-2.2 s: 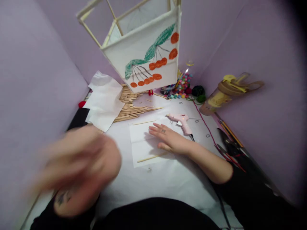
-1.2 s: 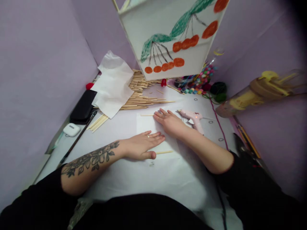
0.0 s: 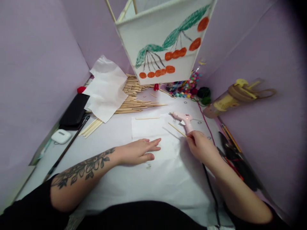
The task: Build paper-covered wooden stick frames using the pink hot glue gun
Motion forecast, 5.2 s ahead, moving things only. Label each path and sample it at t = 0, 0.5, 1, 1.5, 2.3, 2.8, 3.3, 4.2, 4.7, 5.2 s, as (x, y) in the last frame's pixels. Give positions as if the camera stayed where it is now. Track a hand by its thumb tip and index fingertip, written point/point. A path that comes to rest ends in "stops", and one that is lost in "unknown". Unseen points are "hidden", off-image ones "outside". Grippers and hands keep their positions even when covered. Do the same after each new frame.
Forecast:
pink hot glue gun: (185, 119) (185, 119) (216, 111) (173, 156) (166, 163) (166, 163) (166, 163) (174, 163) (180, 164) (186, 165)
short wooden stick: (179, 132) (175, 137) stops
left hand: (156, 158)/(163, 141) (149, 135)/(152, 118) (146, 132)/(139, 137) (148, 136)/(140, 139) (146, 149)/(143, 142) stops
right hand: (188, 138)/(186, 140) (182, 126)/(191, 126) (202, 123)/(205, 122) (171, 171)/(169, 168) (165, 173)/(165, 174) (164, 173)/(165, 174) (165, 174)/(166, 174) (173, 174)/(174, 175) (178, 175)/(182, 178) (183, 175)/(189, 181)

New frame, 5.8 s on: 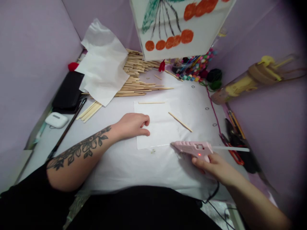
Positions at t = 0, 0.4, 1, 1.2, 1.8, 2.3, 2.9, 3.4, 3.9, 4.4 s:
pink hot glue gun: (196, 149) (197, 149) (221, 117) (200, 108) (194, 108) stops
short wooden stick: (180, 122) (180, 122) (180, 122) (180, 122) (180, 122) (163, 143) (160, 146) (159, 145) (158, 146) (161, 145)
left hand: (149, 134)/(146, 126) (149, 133)/(146, 127) (149, 133)/(146, 127) (149, 134)/(145, 127) (149, 135)/(145, 126) (151, 138)/(151, 139) (145, 149)/(145, 150) (146, 148)/(143, 150) (145, 148)/(142, 151) (145, 147)/(141, 151)
right hand: (191, 159)/(198, 165) (193, 158)/(192, 160) (217, 118)/(213, 127) (202, 105)/(200, 114) (190, 127)/(190, 128) (181, 140)/(179, 141) (174, 144)/(173, 146) (175, 143)/(173, 145) (173, 144)/(172, 145) (180, 143)/(177, 144)

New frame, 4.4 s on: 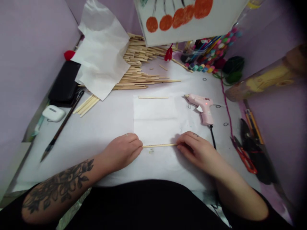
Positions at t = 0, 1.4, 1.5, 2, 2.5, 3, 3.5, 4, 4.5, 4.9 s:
short wooden stick: (159, 146) (159, 145) (159, 145) (172, 139) (161, 143) (156, 149) (156, 148) (156, 148) (157, 150) (155, 145)
left hand: (142, 147)/(138, 150) (139, 145)/(140, 150) (139, 145)/(140, 150) (135, 136)/(136, 137) (142, 146)/(147, 140) (139, 151)/(139, 147) (136, 146)/(140, 142) (135, 140)/(139, 137) (140, 128)/(147, 124) (160, 128)/(163, 108)
right hand: (181, 145)/(178, 146) (179, 144)/(178, 147) (178, 143)/(178, 147) (193, 134)/(191, 133) (183, 138)/(180, 140) (202, 125)/(206, 132) (198, 125)/(197, 129) (208, 126)/(205, 138) (183, 146)/(175, 146) (181, 144)/(172, 140)

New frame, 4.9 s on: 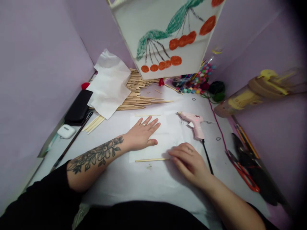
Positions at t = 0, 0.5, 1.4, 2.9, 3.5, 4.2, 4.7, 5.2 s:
left hand: (157, 143)/(160, 125) (158, 146)/(160, 123) (125, 106)/(127, 107) (136, 121)/(133, 116) (136, 119)/(133, 117) (132, 152)/(138, 145) (133, 145)/(135, 150) (136, 146)/(135, 152)
right hand: (175, 158)/(167, 154) (169, 165)/(158, 156) stops

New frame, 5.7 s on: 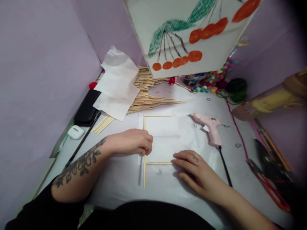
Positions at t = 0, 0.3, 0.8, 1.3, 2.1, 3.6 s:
long wooden stick: (145, 152) (145, 151) (144, 147) (144, 146) stops
right hand: (181, 173)/(172, 163) (181, 172)/(172, 164) (183, 172)/(173, 161) (191, 185)/(186, 188) (153, 175)/(153, 174) (154, 174)/(156, 175)

